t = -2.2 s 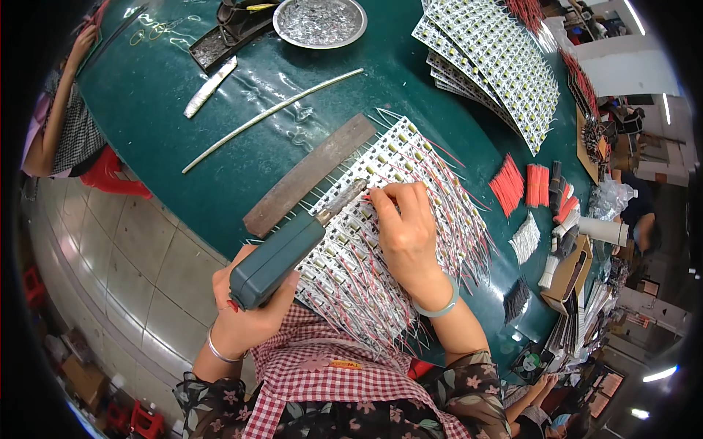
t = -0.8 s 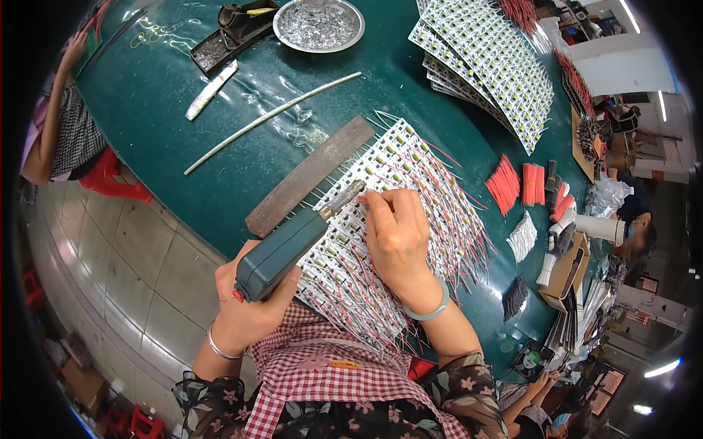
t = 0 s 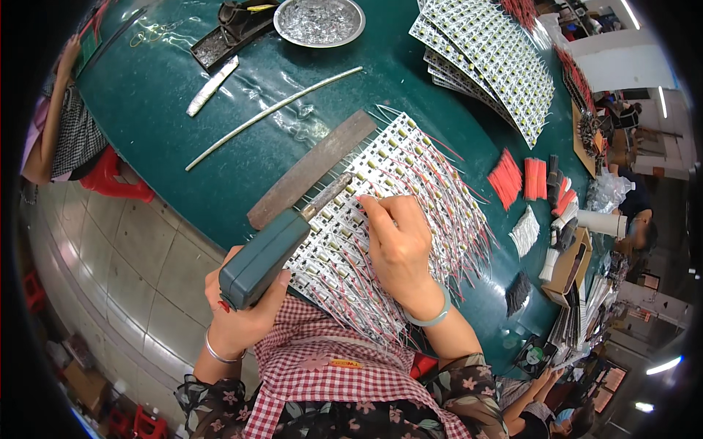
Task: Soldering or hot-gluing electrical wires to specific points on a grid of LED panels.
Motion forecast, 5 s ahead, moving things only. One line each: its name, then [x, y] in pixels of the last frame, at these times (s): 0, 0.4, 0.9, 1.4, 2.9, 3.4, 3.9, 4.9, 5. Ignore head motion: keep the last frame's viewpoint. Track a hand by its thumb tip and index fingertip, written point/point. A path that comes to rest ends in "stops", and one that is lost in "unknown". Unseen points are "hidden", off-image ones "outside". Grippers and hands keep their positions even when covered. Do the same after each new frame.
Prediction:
dark green soldering gun: [272, 248] [280, 253] [283, 253] [272, 259] [262, 274] [267, 270] [256, 273] [256, 281] [256, 281]
left hand: [283, 276]/[273, 256] [287, 281]/[279, 261] [289, 278]/[279, 262] [281, 284]/[275, 265] [273, 293]/[265, 278] [275, 293]/[267, 276] [271, 296]/[263, 279] [267, 303]/[259, 289] [267, 302]/[259, 290]
right hand: [375, 221]/[366, 198] [372, 218]/[365, 200] [372, 220]/[363, 200] [367, 214]/[363, 202] [358, 226]/[354, 214] [357, 225]/[355, 213] [356, 224]/[354, 215] [347, 235]/[342, 224] [346, 235]/[342, 223]

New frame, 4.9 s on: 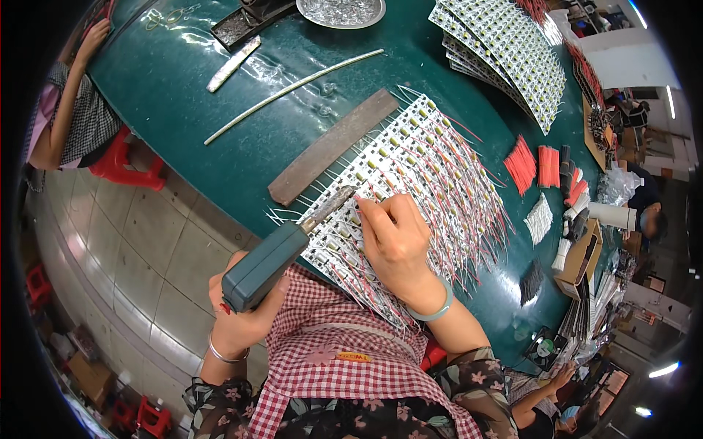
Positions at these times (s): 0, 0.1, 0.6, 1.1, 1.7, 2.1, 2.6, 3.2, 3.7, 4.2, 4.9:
dark green soldering gun: [272, 259] [272, 259] [277, 257] [269, 263] [278, 259] [264, 261] [257, 268] [267, 270] [256, 274] [252, 280] [257, 284]
left hand: [284, 282]/[276, 267] [284, 281]/[276, 268] [285, 279]/[275, 266] [280, 286]/[271, 268] [285, 280]/[276, 265] [277, 285]/[267, 268] [274, 293]/[262, 276] [278, 293]/[267, 278] [272, 297]/[261, 282] [268, 302]/[255, 285] [268, 303]/[258, 289]

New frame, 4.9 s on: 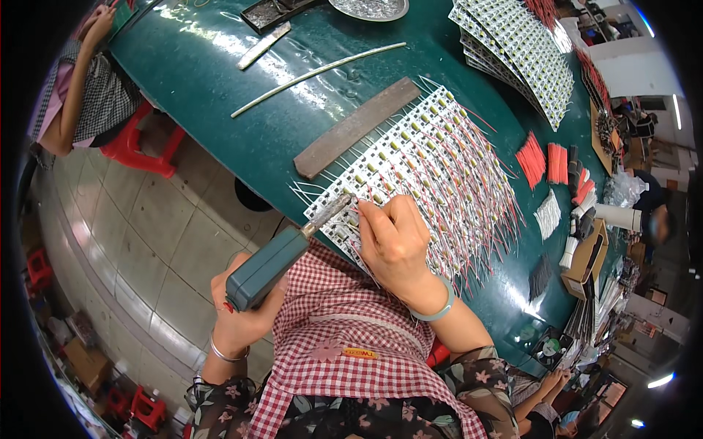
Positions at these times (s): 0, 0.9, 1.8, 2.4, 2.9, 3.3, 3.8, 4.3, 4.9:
dark green soldering gun: [274, 260] [236, 262] [255, 270] [265, 274] [262, 275] [266, 275] [253, 273] [251, 257] [251, 243]
left hand: [283, 280]/[274, 266] [261, 287]/[248, 267] [273, 295]/[262, 279] [279, 294]/[268, 281] [279, 295]/[268, 282] [278, 295]/[268, 283] [270, 296]/[261, 279] [268, 279]/[258, 264] [271, 267]/[263, 249]

